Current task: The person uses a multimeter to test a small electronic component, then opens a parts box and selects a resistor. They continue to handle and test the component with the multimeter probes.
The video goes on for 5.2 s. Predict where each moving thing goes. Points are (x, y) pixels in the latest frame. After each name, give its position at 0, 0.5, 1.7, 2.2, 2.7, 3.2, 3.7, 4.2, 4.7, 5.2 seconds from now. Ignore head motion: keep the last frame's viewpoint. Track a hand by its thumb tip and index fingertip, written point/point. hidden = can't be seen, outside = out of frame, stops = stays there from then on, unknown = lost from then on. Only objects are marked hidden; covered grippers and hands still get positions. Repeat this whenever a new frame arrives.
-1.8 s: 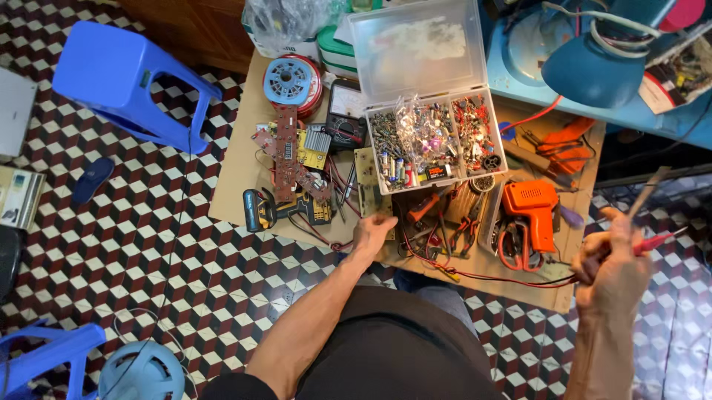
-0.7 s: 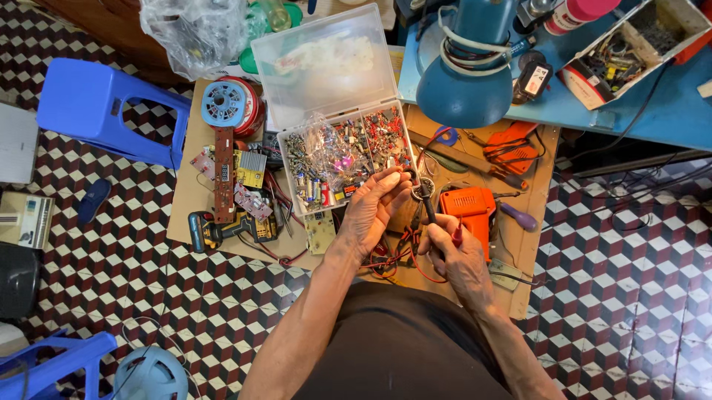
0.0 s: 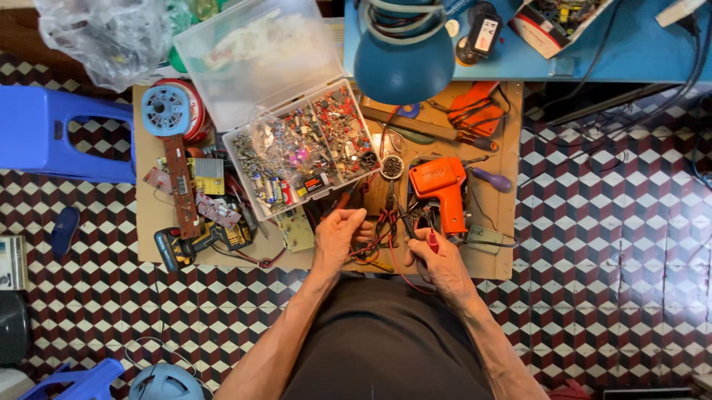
black multimeter probe: (409, 230) (481, 215) (492, 222) (505, 228) (423, 201) (371, 199) stops
red multimeter probe: (433, 242) (486, 230) (493, 242) (507, 254) (451, 231) (405, 227) (399, 219) (394, 220) stops
small electronic component: hidden hidden hidden hidden (378, 166) (351, 158) (354, 164) (351, 166) (353, 166) (357, 168)
left hand: (360, 210)/(363, 213) (414, 161)/(414, 158) (416, 163)/(406, 158) (418, 159)/(410, 157) (370, 172)/(375, 165) (336, 171)/(339, 157) (341, 174)/(346, 163) (341, 175)/(345, 165) (343, 178)/(346, 166) (349, 179)/(350, 163)
right hand: (413, 241)/(411, 249) (469, 221)/(471, 229) (482, 231)/(473, 232) (493, 235)/(483, 233) (427, 218)/(415, 215) (380, 220)/(368, 215) (374, 212)/(365, 209) stops

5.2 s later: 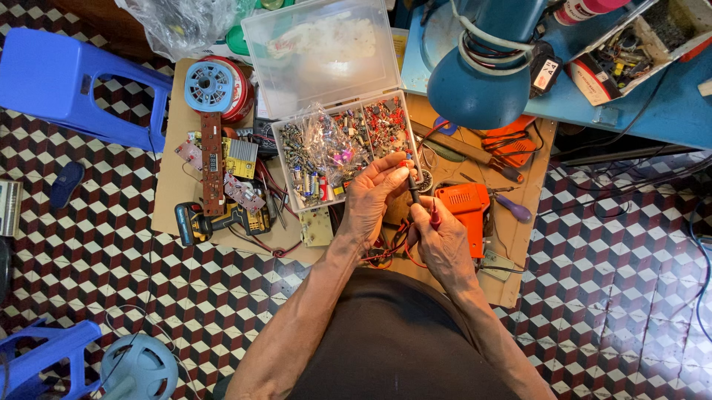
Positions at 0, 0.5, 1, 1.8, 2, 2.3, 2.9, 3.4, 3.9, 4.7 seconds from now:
black multimeter probe: (414, 192) (414, 193) (413, 196) (398, 223) (390, 223) (385, 224) (385, 223) (382, 225) (372, 229) (333, 233)
red multimeter probe: (435, 218) (432, 217) (427, 218) (431, 193) (418, 201) (410, 203) (409, 200) (399, 199) (385, 201) (345, 208)
small electronic component: (408, 163) (407, 165) (408, 166) (403, 176) (395, 177) (390, 178) (390, 177) (380, 176) (366, 180) (323, 177)
left hand: (400, 172)/(401, 157) (399, 174)/(401, 156) (400, 174)/(401, 158) (394, 183)/(396, 166) (388, 187)/(388, 167) (384, 186)/(384, 165) (383, 187)/(384, 164) (372, 187)/(373, 163) (358, 188)/(361, 171) (313, 184)/(322, 173)
right hand: (417, 206)/(408, 205) (416, 205)/(410, 208) (413, 210)/(412, 209) (430, 180)/(422, 167) (411, 184)/(401, 174) (401, 186)/(394, 176) (398, 185)/(392, 176) (387, 186)/(380, 177) (370, 189)/(363, 180) (325, 211)/(332, 197)

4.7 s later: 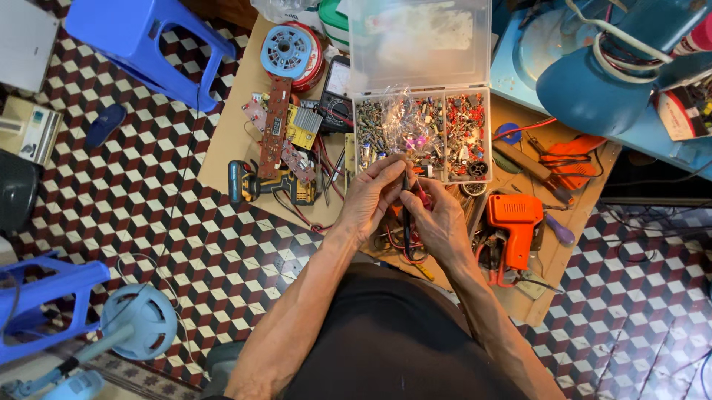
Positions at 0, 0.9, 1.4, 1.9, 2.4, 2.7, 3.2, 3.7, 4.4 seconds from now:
black multimeter probe: (406, 218) (365, 214) (365, 211) (364, 208) (365, 203) stops
red multimeter probe: (423, 196) (384, 193) (385, 190) (384, 186) (390, 176) stops
small electronic component: (405, 162) (370, 154) (372, 152) (374, 155) (374, 155) (376, 156) stops
left hand: (396, 167)/(403, 158) (360, 154)/(371, 151) (362, 153)/(372, 148) (365, 156)/(374, 144) (365, 156)/(372, 146) (367, 160)/(373, 148) stops
right hand: (405, 195)/(408, 184) (365, 183)/(372, 175) (366, 180)/(372, 174) (366, 178)/(372, 172) (390, 176)/(391, 173) (387, 174)/(391, 163) (377, 168)/(377, 156) stops

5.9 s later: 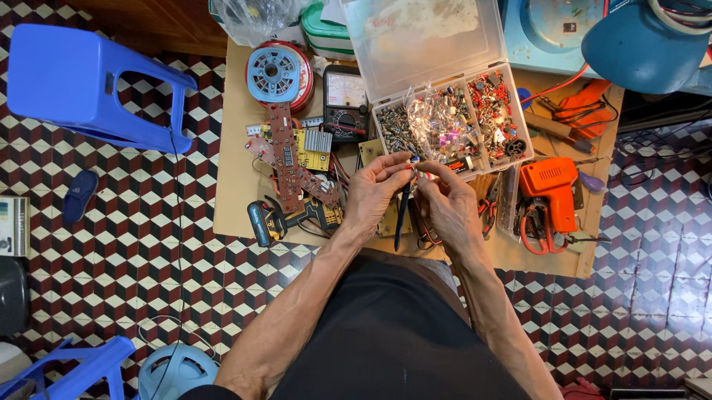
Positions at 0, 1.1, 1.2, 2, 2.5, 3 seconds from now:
red multimeter probe: (428, 182) (431, 184) (430, 183) (493, 208) (460, 188) hidden
small electronic component: (412, 167) (413, 167) (412, 166) (477, 167) (487, 162) (531, 145)
left hand: (408, 172)/(407, 154) (408, 173)/(408, 156) (406, 172)/(407, 157) (470, 170)/(473, 167) (482, 166)/(481, 161) (524, 154)/(524, 149)
right hand: (420, 180)/(415, 167) (427, 180)/(420, 169) (426, 183)/(419, 177) (488, 209)/(505, 195) (474, 198)/(482, 195) (462, 191)/(472, 179)

